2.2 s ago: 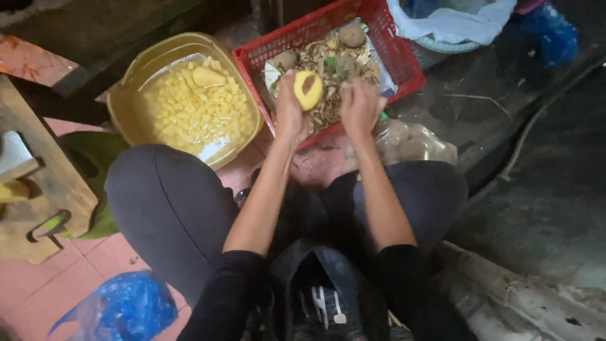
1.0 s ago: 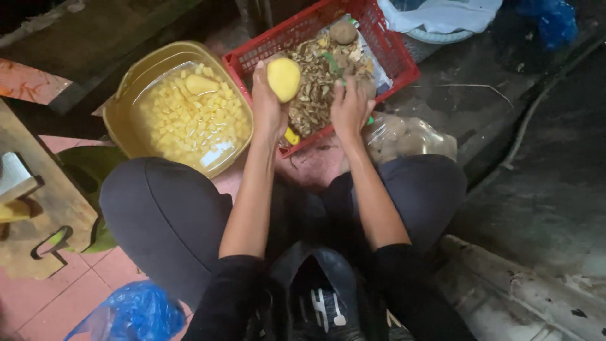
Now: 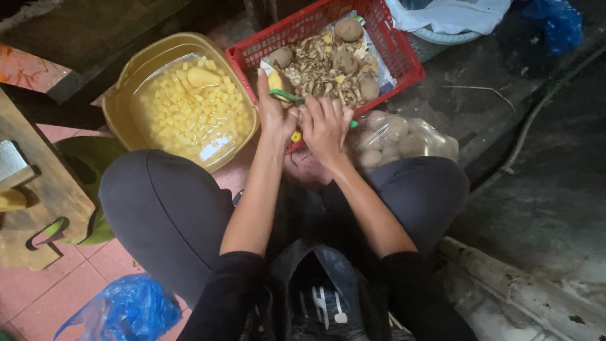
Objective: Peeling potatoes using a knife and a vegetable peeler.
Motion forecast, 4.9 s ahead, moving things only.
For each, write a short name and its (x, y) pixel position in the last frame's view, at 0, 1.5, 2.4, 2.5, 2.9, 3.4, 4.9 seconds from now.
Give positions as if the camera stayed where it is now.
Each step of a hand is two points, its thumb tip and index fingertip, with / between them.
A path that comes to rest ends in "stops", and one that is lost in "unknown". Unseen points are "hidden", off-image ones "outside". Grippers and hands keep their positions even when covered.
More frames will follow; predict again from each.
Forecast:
pale yellow potato: (279, 87) (290, 97) (307, 94) (306, 93) (294, 88) (300, 94) (281, 84)
green vegetable peeler: (298, 100) (306, 94) (327, 83) (327, 81) (319, 86) (345, 77) (303, 92)
left hand: (260, 71)/(283, 81) (270, 77)/(286, 79) (293, 74)/(300, 78) (293, 74)/(300, 80) (278, 72)/(292, 77) (277, 72)/(307, 75) (266, 77)/(277, 74)
right hand: (302, 108)/(307, 97) (310, 103)/(313, 95) (330, 91)/(332, 80) (329, 89)/(332, 79) (323, 95)/(326, 86) (344, 87)/(350, 78) (310, 109)/(315, 93)

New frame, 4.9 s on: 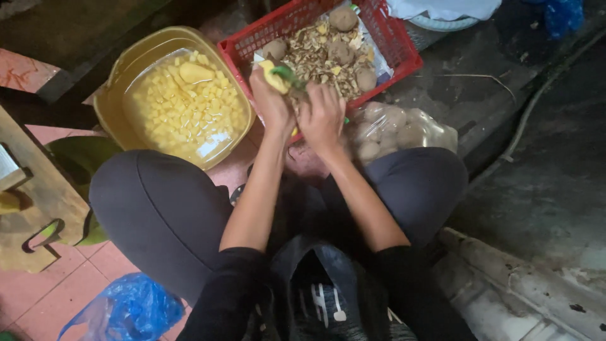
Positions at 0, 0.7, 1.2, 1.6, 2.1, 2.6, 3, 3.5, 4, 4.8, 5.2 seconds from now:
pale yellow potato: (275, 77) (275, 73) (280, 80) (284, 79) (289, 83) (282, 77) (286, 72) (278, 76) (284, 83) (287, 81) (293, 78)
green vegetable peeler: (297, 83) (327, 70) (309, 79) (300, 87) (306, 82) (318, 72) (334, 65) (306, 84) (304, 83) (310, 83) (333, 65)
left hand: (259, 69)/(270, 66) (250, 60)/(270, 56) (261, 69)/(271, 68) (264, 69)/(272, 65) (267, 71)/(276, 68) (264, 61)/(277, 58) (266, 55)/(289, 57) (249, 61)/(282, 62) (262, 68)/(276, 63) (270, 68)/(283, 69) (272, 64)/(285, 61)
right hand: (305, 101)/(309, 85) (328, 80)/(333, 75) (312, 89)/(318, 82) (304, 93)/(310, 87) (310, 90)/(315, 82) (321, 82)/(327, 77) (336, 76)/(340, 68) (309, 90)/(314, 84) (308, 91)/(313, 83) (314, 90)/(319, 84) (334, 75)/(340, 68)

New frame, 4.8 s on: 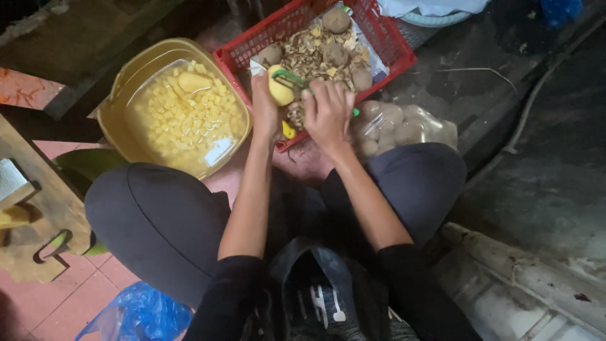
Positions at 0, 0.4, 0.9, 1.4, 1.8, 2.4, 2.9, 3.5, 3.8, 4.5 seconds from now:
pale yellow potato: (280, 85) (285, 81) (290, 80) (278, 83) (298, 88) (271, 71) (211, 93) (48, 221) (54, 235) (54, 235)
green vegetable peeler: (302, 85) (324, 67) (328, 62) (340, 62) (340, 75) (313, 88) (362, 78) (384, 68) (394, 63) (410, 61)
left hand: (262, 73)/(276, 73) (263, 69)/(277, 65) (298, 92)/(291, 68) (260, 75)/(284, 75) (310, 100)/(296, 76) (250, 67)/(276, 58) (184, 96)/(207, 80) (39, 221)/(13, 230) outside (108, 175)/(110, 173)
right hand: (306, 92)/(311, 86) (326, 77)/(331, 69) (330, 74)/(336, 67) (335, 74)/(338, 68) (321, 80)/(319, 80) (293, 101)/(296, 96) (343, 75)/(343, 78) (361, 68)/(369, 70) (374, 63)/(384, 60) (388, 61)/(396, 59)

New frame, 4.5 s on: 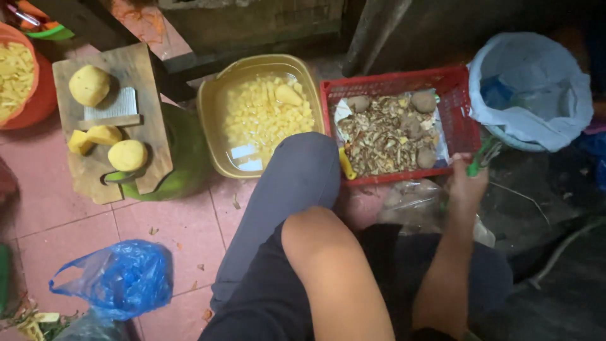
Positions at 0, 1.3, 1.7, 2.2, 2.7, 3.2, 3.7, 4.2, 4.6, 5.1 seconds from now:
brown-skinned potato: (411, 126) (402, 145) (381, 144) (367, 153) (370, 148) (360, 143) (356, 150) (363, 147) (351, 143) (356, 143)
green vegetable peeler: (477, 162) (477, 153) (426, 150) (390, 160) (393, 161) (387, 159) (375, 156) (400, 148) (367, 156) (374, 156)
left hand: (258, 157)/(257, 156) (410, 142)/(404, 137) (373, 131)/(386, 132) (362, 138)/(372, 140) (365, 132)/(371, 136) (353, 130)/(366, 132) (349, 132)/(360, 136) (360, 133)/(374, 141) (336, 130)/(352, 134) (342, 127)/(357, 133)
right hand: (458, 153)/(465, 155) (491, 141)/(492, 141) (427, 156)/(435, 149) (389, 168)/(394, 162) (391, 168)/(396, 162) (387, 167)/(394, 160) (376, 166)/(381, 160) (396, 157)/(399, 150) (367, 167)/(373, 159) (374, 167)/(379, 157)

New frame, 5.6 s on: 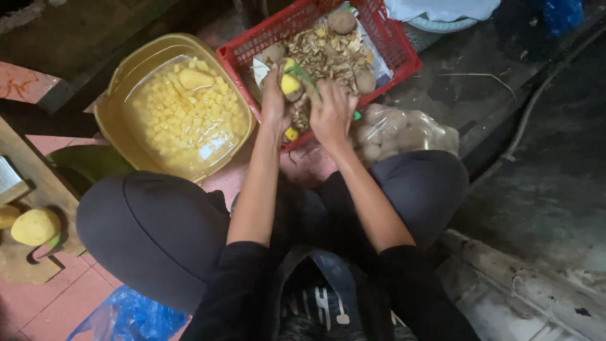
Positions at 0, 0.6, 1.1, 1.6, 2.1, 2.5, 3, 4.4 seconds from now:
brown-skinned potato: (291, 81) (287, 83) (289, 84) (299, 85) (290, 90) (284, 87) (285, 86) (274, 78)
green vegetable peeler: (310, 82) (306, 85) (332, 66) (341, 65) (323, 71) (321, 77) (328, 75) (327, 78)
left hand: (274, 66)/(292, 64) (270, 67)/(294, 67) (277, 68)/(300, 75) (286, 70)/(304, 75) (279, 72)/(291, 73) (273, 69)/(288, 69) (273, 68)/(280, 68) (250, 67)/(274, 57)
right hand: (318, 93)/(322, 82) (316, 96)/(318, 82) (334, 87)/(342, 74) (340, 76)/(344, 69) (329, 81)/(332, 74) (328, 87)/(333, 80) (330, 84)/(335, 78) (331, 87)/(337, 77)

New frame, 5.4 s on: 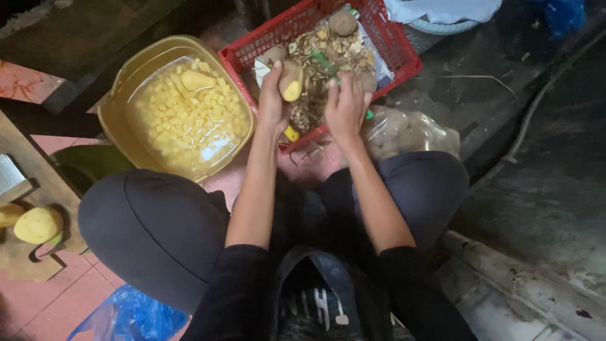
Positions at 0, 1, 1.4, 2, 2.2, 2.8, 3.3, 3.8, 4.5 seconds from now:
brown-skinned potato: (291, 81) (276, 81) (286, 88) (283, 84) (310, 90) (304, 95) (293, 83) (293, 86) (288, 79)
green vegetable peeler: (331, 72) (303, 93) (303, 90) (303, 90) (330, 68) (325, 73) (329, 72) (335, 71) (344, 66)
left hand: (279, 64)/(292, 67) (257, 69)/(274, 67) (273, 69)/(292, 75) (261, 71)/(283, 71) (290, 72)/(308, 74) (288, 76)/(305, 77) (274, 68)/(284, 76) (271, 68)/(283, 73) (267, 59)/(285, 59)
right hand: (334, 83)/(338, 75) (309, 100)/(314, 89) (307, 98)/(310, 89) (307, 100)/(308, 90) (333, 84)/(333, 72) (326, 83)/(329, 75) (333, 85)/(335, 77) (331, 84)/(335, 73) (341, 77)/(346, 71)

